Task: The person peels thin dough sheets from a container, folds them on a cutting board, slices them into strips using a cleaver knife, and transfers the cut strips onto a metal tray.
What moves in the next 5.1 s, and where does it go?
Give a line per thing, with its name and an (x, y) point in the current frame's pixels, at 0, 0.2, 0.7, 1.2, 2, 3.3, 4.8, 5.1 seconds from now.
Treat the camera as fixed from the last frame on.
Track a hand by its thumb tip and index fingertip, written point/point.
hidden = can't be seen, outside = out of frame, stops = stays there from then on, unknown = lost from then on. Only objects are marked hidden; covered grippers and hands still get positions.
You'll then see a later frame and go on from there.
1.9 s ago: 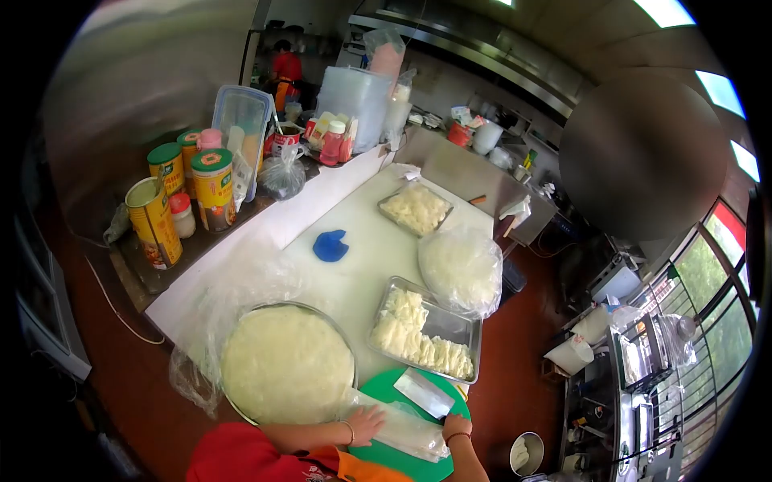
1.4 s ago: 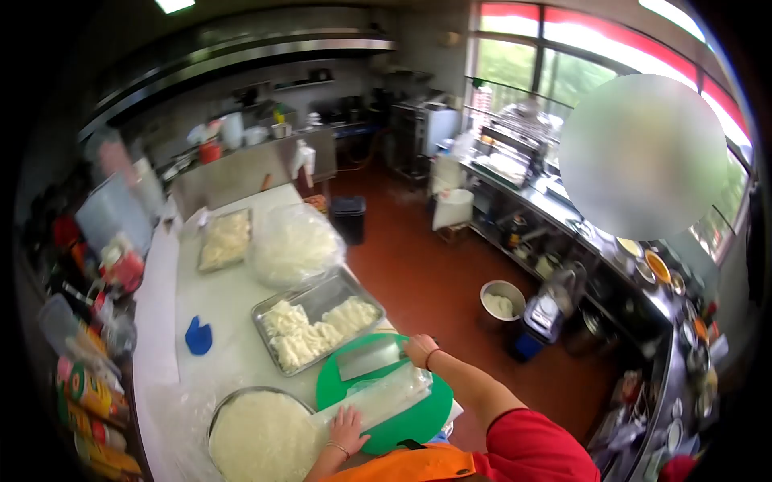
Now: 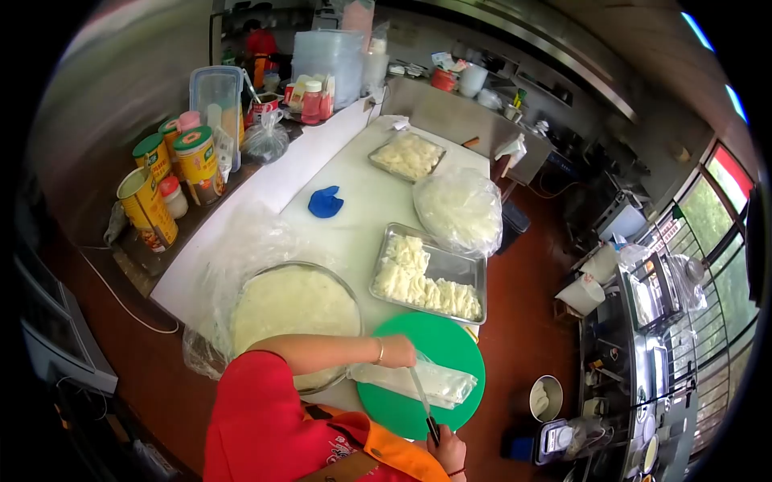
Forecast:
cleaver with black handle: (422, 395) (419, 391) (462, 401) (474, 398) (472, 396) (448, 391) (427, 384) (425, 382)
left hand: (403, 362)/(401, 363) (400, 360)/(398, 360) (464, 366)/(469, 357) (474, 369)/(478, 364) (472, 371)/(477, 363) (445, 367)/(449, 356) (423, 360)/(426, 347) (420, 361)/(422, 346)
right hand: (428, 435)/(438, 431) (427, 433)/(435, 426) (451, 435)/(458, 431) (464, 424)/(469, 429) (460, 422)/(467, 427) (442, 413)/(450, 418) (419, 407)/(427, 412) (419, 407)/(426, 412)

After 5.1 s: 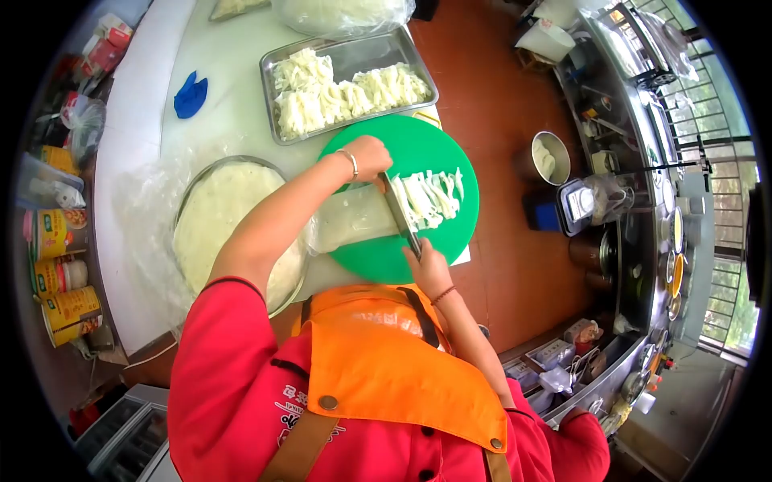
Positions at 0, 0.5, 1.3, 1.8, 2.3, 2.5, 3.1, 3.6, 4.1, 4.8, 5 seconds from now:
cleaver with black handle: (398, 212) (385, 219) (376, 216) (363, 220) (364, 216) (374, 199) (401, 166) (390, 146) stops
bunch of cut dough strips: (428, 199) (428, 199) (428, 199) (428, 199) (428, 199) (428, 199) (399, 205) (403, 205) (399, 199) (359, 74) (347, 52)
left hand: (378, 188)/(371, 169) (360, 184)/(359, 176) (350, 186)/(340, 165) (340, 198)/(330, 176) (343, 187)/(345, 161) (319, 193)/(313, 168) (360, 200)/(363, 198) (366, 201)/(362, 200) (404, 194)/(401, 189) (348, 59)/(342, 63) (339, 46)/(337, 51)
right hand: (407, 248)/(419, 249) (395, 261)/(408, 260) (385, 254)/(400, 253) (375, 254)/(389, 251) (379, 256)/(391, 254) (395, 256)/(398, 262) (436, 218)/(449, 214) (449, 160)/(451, 153) (400, 192)/(417, 195) (355, 56)/(366, 59) (349, 43)/(359, 44)

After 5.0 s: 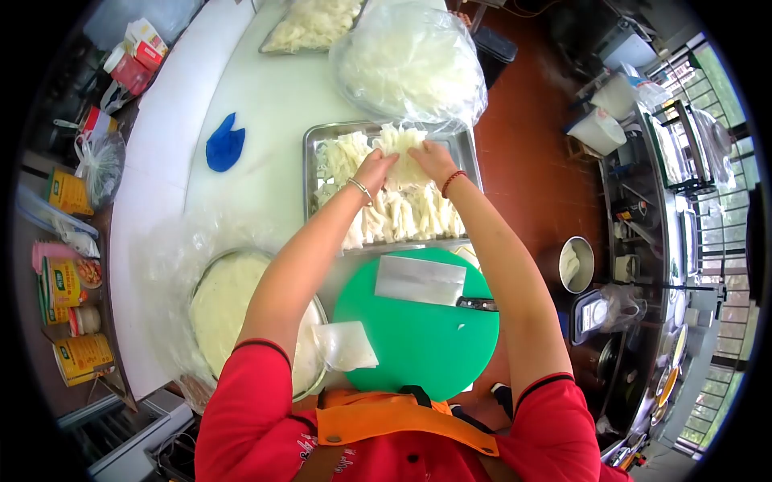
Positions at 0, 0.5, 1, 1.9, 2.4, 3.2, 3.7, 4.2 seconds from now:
cleaver with black handle: (427, 283) (427, 283) (427, 283) (427, 283) (434, 361) (433, 354) (426, 343) (418, 332)
folded thin dough sheet: (346, 346) (346, 346) (351, 348) (411, 352) (405, 365) (405, 365) (407, 357) (404, 353)
left hand: (396, 154)/(393, 155) (354, 230)/(356, 214) (348, 342)/(347, 327) (391, 369)/(409, 362) (409, 346)/(423, 338) (412, 331)/(418, 325) (400, 365)/(412, 357) (401, 352)/(411, 344)
right hand: (407, 151)/(418, 148) (419, 282)/(413, 278) (358, 353)/(368, 343) (473, 307)/(476, 287) (451, 383)/(463, 381) (437, 379)/(454, 378) (446, 379)/(452, 380) (435, 368)/(443, 369)

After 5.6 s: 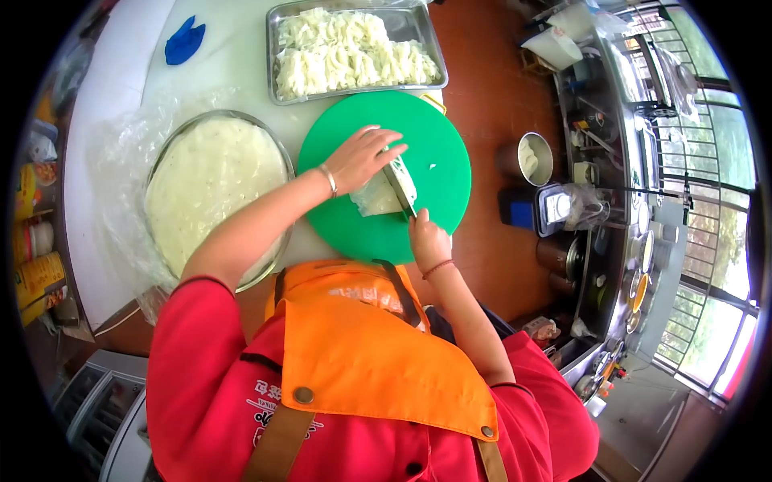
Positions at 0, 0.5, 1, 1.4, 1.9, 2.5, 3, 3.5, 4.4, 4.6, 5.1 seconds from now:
cleaver with black handle: (398, 186) (389, 182) (394, 182) (370, 164) (373, 179) (363, 179) (367, 192) (414, 179) (388, 133) (398, 55) (407, 132)
folded thin dough sheet: (376, 194) (375, 188) (372, 188) (363, 182) (363, 189) (360, 193) (364, 203) hidden hidden hidden hidden
bunch of cut dough strips: (407, 180) (407, 180) (407, 180) (407, 180) (407, 180) (407, 180) (407, 180) (407, 180) (379, 89) (381, 11) (351, 30)
left hand: (385, 160)/(394, 149) (369, 204)/(378, 193) (368, 203)/(376, 193) (371, 210)/(375, 200) (361, 204)/(369, 193) (354, 205)/(362, 197) (349, 208)/(359, 200) (352, 213)/(356, 190) (394, 106)/(390, 81) (386, 38)/(386, 20) (242, 113)/(225, 95)
right hand: (412, 218)/(422, 222) (410, 224)/(421, 227) (413, 225)/(424, 228) (395, 213)/(399, 209) (393, 221)/(402, 221) (387, 224)/(394, 224) (396, 237)/(399, 234) (423, 215)/(428, 217) (381, 160)/(388, 168) (392, 95)/(398, 103) (436, 165)/(446, 155)

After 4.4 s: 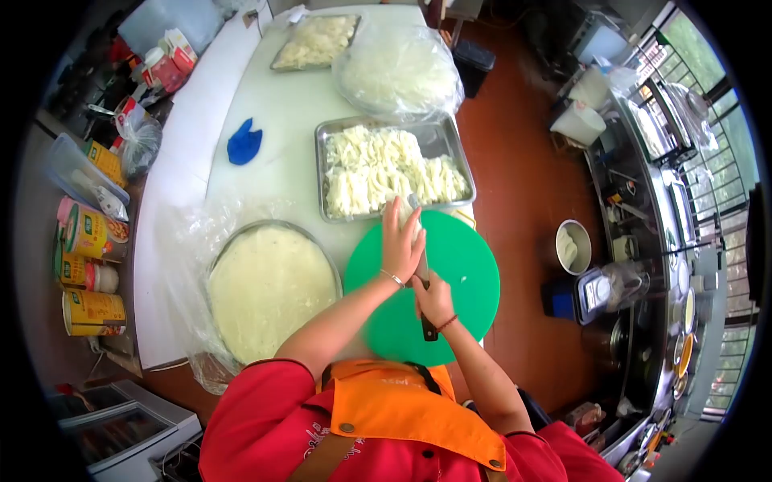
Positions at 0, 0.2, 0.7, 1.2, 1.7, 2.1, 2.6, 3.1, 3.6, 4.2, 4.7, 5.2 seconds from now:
cleaver with black handle: (421, 253) (426, 180) (437, 250) (409, 247) stops
bunch of cut dough strips: (407, 222) (406, 143) (386, 155) hidden hidden hidden hidden hidden hidden hidden hidden hidden
left hand: (422, 232)/(418, 210) (414, 165)/(413, 147) (297, 226)/(282, 208) (255, 247)/(250, 241) (255, 245)/(250, 241) (243, 243)/(242, 242) (258, 236)/(256, 235) (266, 235)/(260, 233) (262, 235)/(259, 236) (272, 235)/(268, 233) (235, 255)/(231, 252) (232, 260)/(228, 260)
right hand: (414, 278)/(421, 284) (422, 221)/(428, 227) (464, 279)/(473, 269) (454, 273)/(455, 257) (477, 335)/(480, 323) (450, 324)/(449, 316) (425, 330)/(422, 323) (431, 337)/(428, 331) (425, 331)/(422, 326) (427, 329)/(423, 324) stops

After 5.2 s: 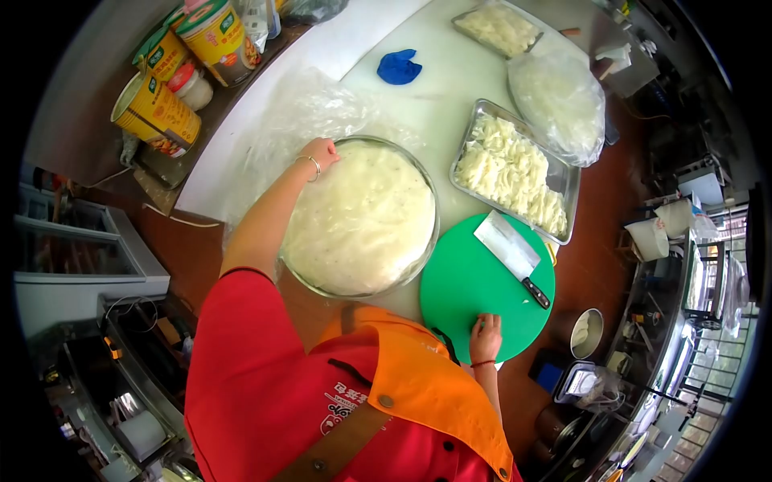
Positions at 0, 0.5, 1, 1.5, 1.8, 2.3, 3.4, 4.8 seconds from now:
thin dough sheet: (359, 217) (363, 225) (370, 242) (375, 247) (376, 248) (422, 270) (499, 298) (499, 298)
thin dough sheet: hidden hidden (331, 196) (331, 196) (331, 196) (331, 196) (331, 196) (362, 228)
left hand: (337, 158)/(332, 156) (353, 170)/(345, 170) (372, 262)/(371, 255) (358, 301)/(356, 295) (325, 259)/(318, 252) (364, 281)/(360, 275) (440, 236)/(449, 230) (388, 204)/(383, 200)
right hand: (481, 321)/(482, 317) (470, 307)/(471, 302) (401, 222)/(399, 223) (428, 228)/(434, 210) (414, 207)/(417, 200) (475, 267)/(477, 263) (527, 290)/(534, 285) (426, 253)/(429, 246)

